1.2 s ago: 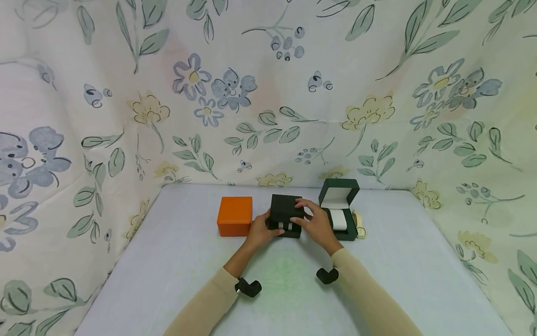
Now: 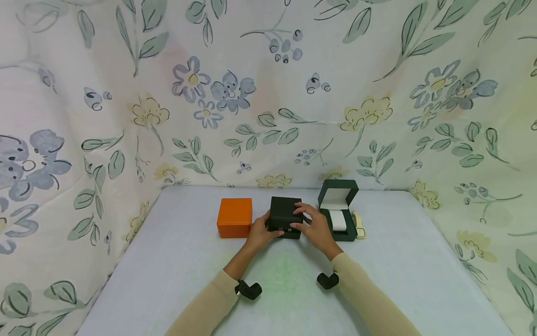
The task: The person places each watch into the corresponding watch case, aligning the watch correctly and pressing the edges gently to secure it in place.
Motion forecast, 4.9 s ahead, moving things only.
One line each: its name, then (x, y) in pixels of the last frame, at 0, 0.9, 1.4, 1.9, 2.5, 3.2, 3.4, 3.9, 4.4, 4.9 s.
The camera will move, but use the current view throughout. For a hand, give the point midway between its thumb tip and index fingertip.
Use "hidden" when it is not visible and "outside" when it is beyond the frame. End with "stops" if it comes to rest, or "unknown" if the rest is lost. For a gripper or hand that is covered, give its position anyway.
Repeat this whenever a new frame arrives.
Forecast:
right hand: (292, 220) (292, 225) (292, 226) (299, 222) (323, 217) (349, 217) (357, 216) (369, 216) (366, 226) (363, 232)

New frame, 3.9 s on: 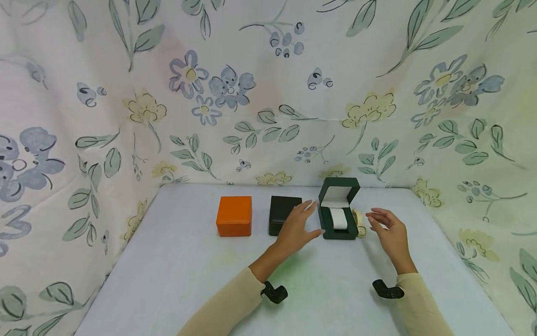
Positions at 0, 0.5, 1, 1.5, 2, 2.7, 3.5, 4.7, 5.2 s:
cream and gold watch: (362, 231) (362, 231) (362, 231) (361, 229) (361, 230) (361, 230) (361, 230) (363, 216) (357, 215)
left hand: (321, 216) (327, 218) (333, 219) (337, 218) (339, 219) (339, 221) (339, 224) (341, 212) (330, 211)
right hand: (371, 214) (367, 224) (364, 231) (364, 233) (364, 233) (364, 232) (364, 233) (365, 216) (360, 213)

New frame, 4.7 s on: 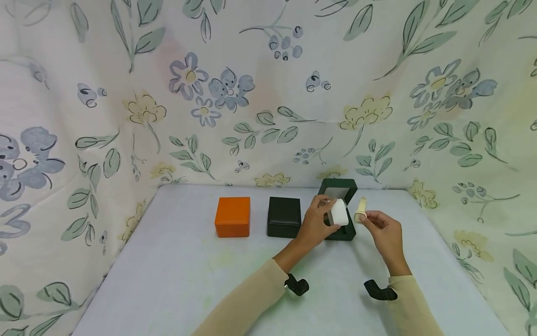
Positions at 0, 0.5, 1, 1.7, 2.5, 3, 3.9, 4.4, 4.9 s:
white watch cushion: (338, 213) (328, 214) (320, 220) (306, 217) (301, 214) (297, 210) (298, 211) (300, 211) (303, 214)
cream and gold watch: (360, 217) (354, 215) (345, 215) (318, 216) (311, 214) (307, 210) (306, 211) (306, 213) (308, 215)
left hand: (339, 213) (328, 212) (319, 218) (304, 218) (298, 214) (293, 209) (294, 210) stops
right hand: (362, 216) (357, 213) (348, 213) (320, 215) (314, 212) (310, 212) (309, 213) stops

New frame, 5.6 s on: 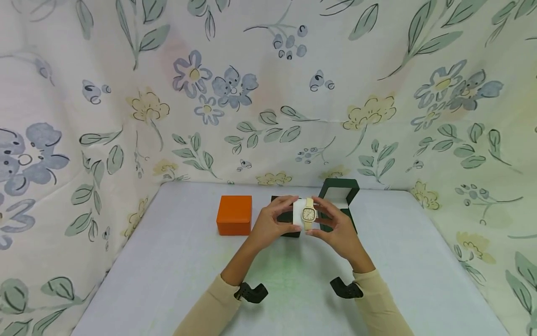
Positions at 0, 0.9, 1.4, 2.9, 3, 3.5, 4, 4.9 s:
white watch cushion: (305, 214) (307, 216) (307, 215) (307, 215) (307, 215) (302, 214) (303, 215) (321, 215)
cream and gold watch: (309, 215) (308, 219) (307, 218) (308, 217) (308, 217) (303, 212) (305, 211) (322, 212)
left hand: (300, 213) (301, 216) (302, 217) (302, 218) (302, 217) (298, 214) (300, 214) (316, 216)
right hand: (310, 216) (309, 216) (308, 215) (307, 216) (307, 215) (309, 217) (311, 217) (326, 216)

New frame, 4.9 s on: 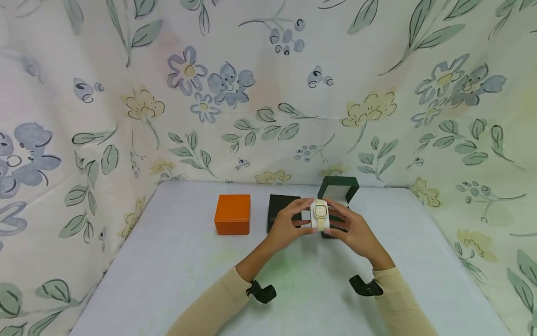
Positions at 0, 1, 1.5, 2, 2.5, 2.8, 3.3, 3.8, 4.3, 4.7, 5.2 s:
white watch cushion: (320, 215) (336, 214) (338, 214) (338, 216) (339, 218) stops
cream and gold watch: (321, 211) (337, 210) (338, 208) (339, 210) (340, 212) (339, 213) (339, 213) (338, 214) stops
left hand: (315, 215) (333, 213) (335, 212) (337, 214) (337, 217) (336, 217) (336, 217) (336, 218) (334, 218) (327, 216) (326, 220)
right hand: (325, 215) (341, 214) (342, 213) (343, 214) (343, 217) (342, 217) (342, 218) (343, 218) (344, 217) (359, 196) (357, 167)

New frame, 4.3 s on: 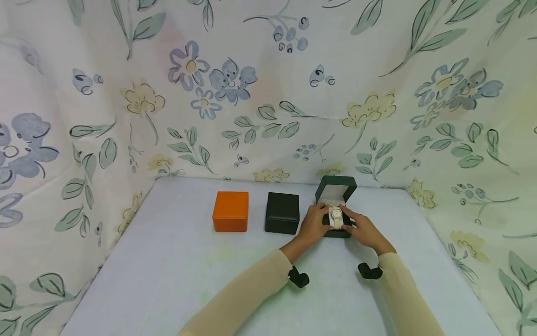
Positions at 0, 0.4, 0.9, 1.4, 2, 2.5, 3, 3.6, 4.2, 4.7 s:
right hand: (342, 216) (357, 196) (356, 167) (341, 175) (341, 181) (344, 190) (344, 197) (343, 209) (342, 219) (342, 221)

